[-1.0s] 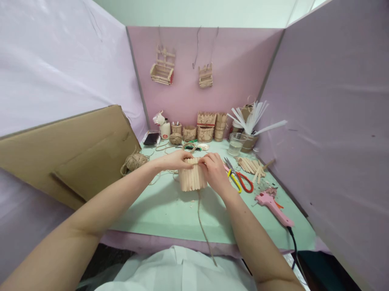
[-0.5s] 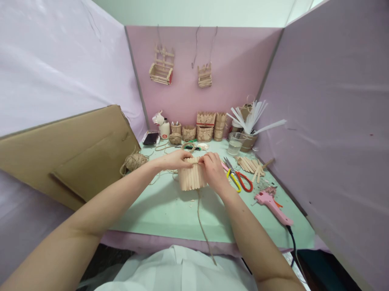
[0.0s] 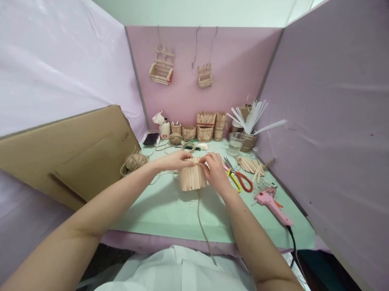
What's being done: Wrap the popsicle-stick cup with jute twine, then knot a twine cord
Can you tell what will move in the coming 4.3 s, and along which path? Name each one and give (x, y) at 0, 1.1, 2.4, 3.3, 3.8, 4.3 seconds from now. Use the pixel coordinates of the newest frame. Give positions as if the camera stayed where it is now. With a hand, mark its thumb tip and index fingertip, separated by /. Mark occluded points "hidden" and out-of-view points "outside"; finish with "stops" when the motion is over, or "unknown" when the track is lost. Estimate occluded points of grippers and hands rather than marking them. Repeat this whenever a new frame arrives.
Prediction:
popsicle-stick cup: (193, 175) (193, 169) (188, 166) (185, 163) (190, 169) (189, 169)
left hand: (195, 164)/(192, 166) (191, 174)/(191, 166) (178, 168)/(187, 160) (186, 170)/(177, 150) (187, 177)/(183, 154) (189, 177)/(180, 148)
right hand: (202, 162)/(201, 163) (198, 172)/(197, 161) (204, 166)/(191, 163) (186, 177)/(198, 159) (189, 178)/(202, 152) (187, 176)/(202, 147)

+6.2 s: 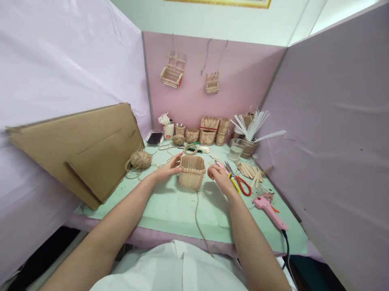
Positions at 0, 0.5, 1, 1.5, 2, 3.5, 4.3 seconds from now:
popsicle-stick cup: (191, 172) (192, 173) (191, 170) (193, 168) (201, 162) (193, 170) (192, 167)
short braided jute cord: (165, 146) (165, 146) (165, 146) (165, 146) (165, 146) (165, 147) (191, 155)
left hand: (182, 168)/(184, 152) (182, 173)/(188, 157) (187, 175)/(189, 162) (191, 177)/(189, 161) (186, 165)/(184, 154) (169, 132)/(168, 130) (177, 164)/(175, 164)
right hand: (210, 169)/(210, 174) (208, 172)/(210, 177) (206, 167)/(206, 166) (196, 173)/(199, 161) (204, 168)/(206, 158) (196, 181)/(205, 156) (203, 169)/(209, 153)

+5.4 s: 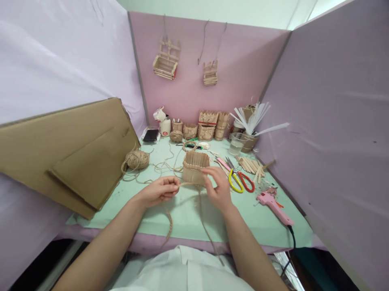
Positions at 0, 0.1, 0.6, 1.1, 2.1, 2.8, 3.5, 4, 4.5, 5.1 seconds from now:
short braided jute cord: (189, 184) (184, 187) (184, 190) (192, 180) (201, 147) (208, 185) (202, 191) (199, 189) stops
left hand: (179, 188)/(177, 188) (182, 190)/(180, 189) (179, 189)/(179, 195) (177, 182)/(177, 184) (177, 144)/(181, 144) (178, 175)/(181, 174) (185, 182)/(181, 176) (188, 183)/(182, 178) (189, 183)/(183, 173) (189, 184)/(185, 170)
right hand: (206, 176)/(201, 171) (191, 187)/(187, 178) (191, 190)/(191, 192) (209, 180)/(208, 182) (222, 149)/(221, 152) (209, 182)/(209, 185) (206, 183)/(208, 182) (204, 184)/(209, 180) (203, 185)/(204, 173) (200, 190)/(201, 178)

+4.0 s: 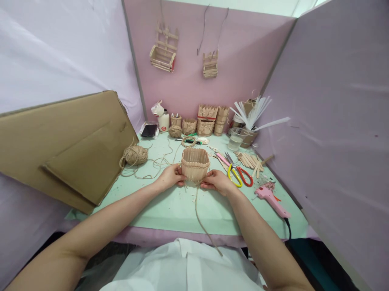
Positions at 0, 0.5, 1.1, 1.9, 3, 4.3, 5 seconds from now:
popsicle-stick cup: (194, 166) (195, 167) (197, 166) (197, 166) (200, 160) (193, 170) (193, 170)
short braided jute cord: (198, 184) (198, 184) (197, 183) (198, 181) (198, 166) (192, 167) (191, 168)
left hand: (187, 178)/(181, 173) (188, 178)/(182, 168) (188, 179)/(184, 165) (184, 177)/(185, 174) (183, 167)/(181, 172) (184, 166)/(188, 165) (189, 168)/(190, 168)
right hand: (202, 179)/(207, 175) (201, 180)/(202, 168) (199, 185)/(199, 173) (201, 182)/(201, 175) (204, 168)/(207, 180) (200, 166)/(199, 168) (196, 167)/(196, 169)

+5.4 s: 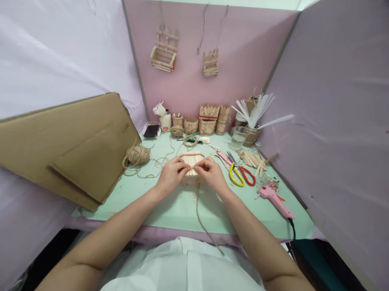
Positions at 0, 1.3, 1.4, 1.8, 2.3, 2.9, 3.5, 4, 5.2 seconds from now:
popsicle-stick cup: (191, 169) (192, 167) (193, 169) (183, 159) (177, 148) (180, 157) (177, 152) (178, 152) (194, 163)
short braided jute cord: (191, 167) (192, 167) (194, 167) (187, 152) (185, 144) (173, 159) (174, 155) (180, 150) (195, 161)
scissors with red and yellow handles: (239, 171) (239, 171) (239, 171) (239, 171) (239, 171) (239, 171) (239, 171) (239, 171) (229, 157)
left hand: (190, 167)/(191, 168) (192, 167)/(192, 172) (191, 167)/(192, 171) (170, 154)/(171, 156) (162, 147)/(166, 147) (174, 155)/(181, 149) (171, 156)/(175, 151) (171, 154)/(171, 150) (190, 159)/(191, 160)
right hand: (196, 167)/(195, 169) (196, 166)/(194, 169) (201, 163)/(198, 165) (199, 164)/(199, 159) (197, 167)/(206, 149) (195, 167)/(194, 160) (184, 171)/(184, 173) (248, 140)/(242, 138) (227, 161)/(231, 157)

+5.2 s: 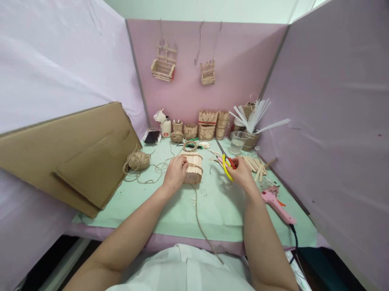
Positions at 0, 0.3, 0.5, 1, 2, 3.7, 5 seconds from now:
popsicle-stick cup: (192, 168) (192, 168) (191, 168) (190, 169) (189, 170) hidden (157, 142)
scissors with red and yellow handles: (227, 162) (219, 164) (218, 164) (215, 166) (206, 174) (237, 176) hidden
coiled jute cord: (190, 146) (190, 146) (190, 146) (190, 146) (190, 146) (190, 146) (179, 149)
left hand: (188, 164)/(189, 165) (186, 165)/(189, 160) (182, 165)/(185, 160) (180, 163)/(181, 162) (182, 163)/(182, 159) unknown
right hand: (225, 166)/(230, 162) (216, 169)/(215, 161) (215, 169)/(215, 161) (210, 170)/(214, 163) (205, 178)/(208, 172) (209, 177)/(209, 173) (175, 120)/(175, 122)

